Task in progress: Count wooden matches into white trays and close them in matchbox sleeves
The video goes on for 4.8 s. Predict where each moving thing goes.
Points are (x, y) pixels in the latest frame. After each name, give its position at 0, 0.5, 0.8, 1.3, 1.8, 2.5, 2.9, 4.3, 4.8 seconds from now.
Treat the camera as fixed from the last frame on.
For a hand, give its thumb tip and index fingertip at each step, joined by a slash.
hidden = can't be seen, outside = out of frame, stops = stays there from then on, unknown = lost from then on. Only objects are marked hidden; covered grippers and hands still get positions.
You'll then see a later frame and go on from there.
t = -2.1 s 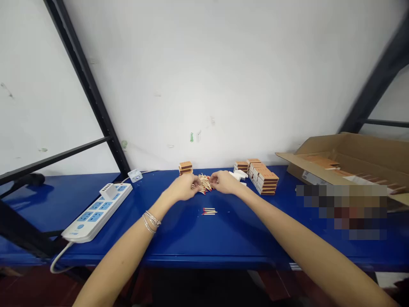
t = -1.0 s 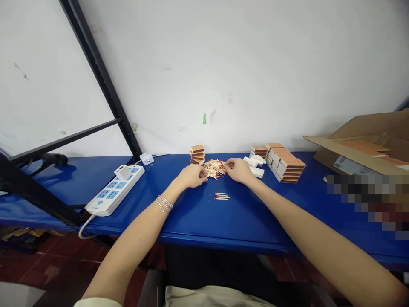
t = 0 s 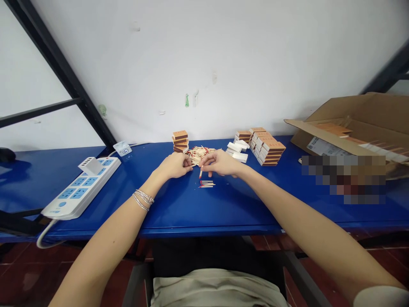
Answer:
red-tipped wooden match: (201, 174) (201, 175) (201, 175) (209, 179) (209, 179) (209, 179) hidden hidden hidden
red-tipped wooden match: hidden (205, 174) (209, 165) (209, 165) (208, 170) (201, 162) (207, 177) hidden hidden
left hand: (191, 169)/(190, 168) (190, 168)/(190, 167) (196, 174)/(200, 174) (199, 174)/(207, 178) (191, 167)/(191, 166) (199, 164)/(200, 165) (197, 166)/(199, 165) (190, 165)/(187, 169) (186, 163)/(184, 166)
right hand: (201, 171)/(200, 168) (204, 172)/(204, 170) (210, 165)/(211, 165) (214, 164)/(213, 165) (210, 173)/(210, 172) (204, 162)/(203, 164) (209, 174)/(209, 174) unknown

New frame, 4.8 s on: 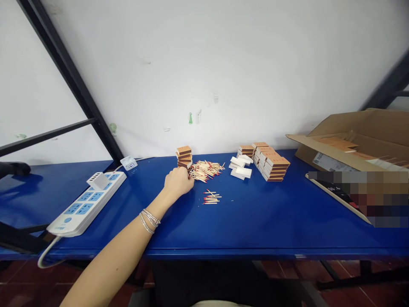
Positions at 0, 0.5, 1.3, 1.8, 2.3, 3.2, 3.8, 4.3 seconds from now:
red-tipped wooden match: (192, 174) (208, 182) hidden hidden hidden hidden hidden hidden
red-tipped wooden match: hidden hidden hidden (200, 178) (205, 185) (208, 183) (209, 187) hidden
left hand: (191, 179)/(188, 181) (206, 185)/(204, 188) (191, 182)/(196, 181) (190, 183)/(191, 183) (195, 181)/(195, 183) (207, 187)/(205, 189) (202, 183)/(204, 184) (199, 185)/(203, 185)

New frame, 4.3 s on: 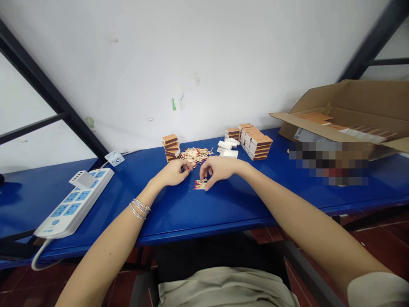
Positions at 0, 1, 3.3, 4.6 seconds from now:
right hand: (206, 191)/(203, 181) (202, 175)/(202, 173) unknown

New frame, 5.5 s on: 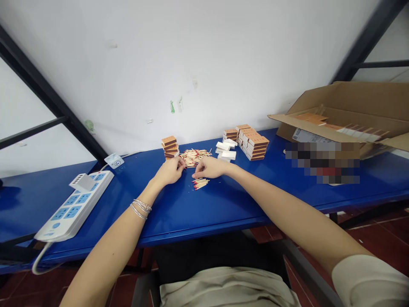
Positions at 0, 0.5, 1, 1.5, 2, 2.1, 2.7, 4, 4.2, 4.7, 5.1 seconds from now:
red-tipped wooden match: hidden (191, 159) (195, 176) hidden hidden hidden hidden hidden hidden hidden hidden
red-tipped wooden match: hidden hidden hidden (191, 158) (194, 176) (196, 178) hidden hidden hidden hidden hidden
red-tipped wooden match: hidden hidden hidden hidden hidden hidden hidden hidden (192, 162) (197, 176) hidden
left hand: (183, 167)/(185, 168) (191, 162)/(190, 165) (189, 169)/(191, 168) (190, 159)/(190, 162) (186, 166)/(187, 165) (186, 166)/(186, 166) (193, 160)/(190, 162) (188, 165)/(188, 166) (190, 161)/(190, 163) (188, 168)/(188, 167) (188, 168)/(189, 169)
right hand: (194, 177)/(197, 180) (190, 159)/(191, 162) (199, 177)/(198, 177) (190, 162)/(190, 162) (196, 176)/(195, 175) (197, 178)/(195, 178) (193, 166)/(192, 165) (202, 170)/(200, 171) (194, 166)/(193, 166) (200, 176)/(199, 174) (199, 169)/(196, 168)

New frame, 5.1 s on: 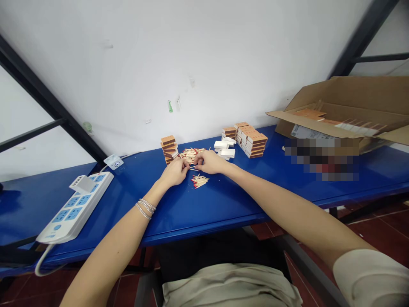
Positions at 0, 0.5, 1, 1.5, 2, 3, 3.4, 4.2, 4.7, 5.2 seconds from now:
red-tipped wooden match: hidden (200, 160) (192, 160) (195, 160) (195, 174) hidden hidden hidden hidden hidden
red-tipped wooden match: hidden hidden hidden (182, 167) (183, 170) (188, 158) (197, 170) hidden hidden hidden
red-tipped wooden match: hidden hidden hidden hidden hidden hidden hidden hidden (184, 169) (190, 161)
left hand: (187, 167)/(188, 168) (189, 171)/(191, 170) (190, 161)/(190, 163) (180, 165)/(182, 164) (181, 169)/(182, 170) (190, 153)/(186, 151) (188, 155)/(186, 149) (184, 163)/(184, 156) (182, 168)/(183, 171) (185, 162)/(186, 162)
right hand: (198, 168)/(195, 167) (203, 164)/(201, 165) (195, 165)/(194, 165) (195, 162)/(195, 160) (199, 173)/(197, 173) (188, 161)/(187, 162) (203, 173)/(200, 172) (194, 161)/(194, 161) (196, 172)/(195, 171) (195, 164)/(193, 164)

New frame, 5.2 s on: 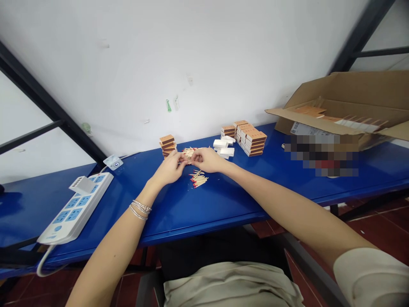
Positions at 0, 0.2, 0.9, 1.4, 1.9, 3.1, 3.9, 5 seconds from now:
red-tipped wooden match: (189, 160) (195, 163) (192, 178) hidden hidden hidden hidden hidden
red-tipped wooden match: hidden (177, 165) (177, 168) (190, 161) (193, 170) hidden hidden hidden
red-tipped wooden match: hidden hidden hidden hidden (175, 165) (186, 170) (189, 158) (196, 162)
left hand: (184, 161)/(185, 161) (176, 161)/(175, 164) (174, 168)/(173, 171) (185, 167)/(184, 169) (175, 169)/(172, 171) (184, 174)/(183, 176) (189, 161)/(186, 163) (184, 161)/(182, 162)
right hand: (194, 163)/(192, 164) (198, 166)/(197, 167) (195, 175)/(192, 178) (196, 163)/(194, 166) (196, 170)/(194, 172) (196, 172)/(194, 173) (193, 160)/(194, 160) (202, 168)/(198, 169)

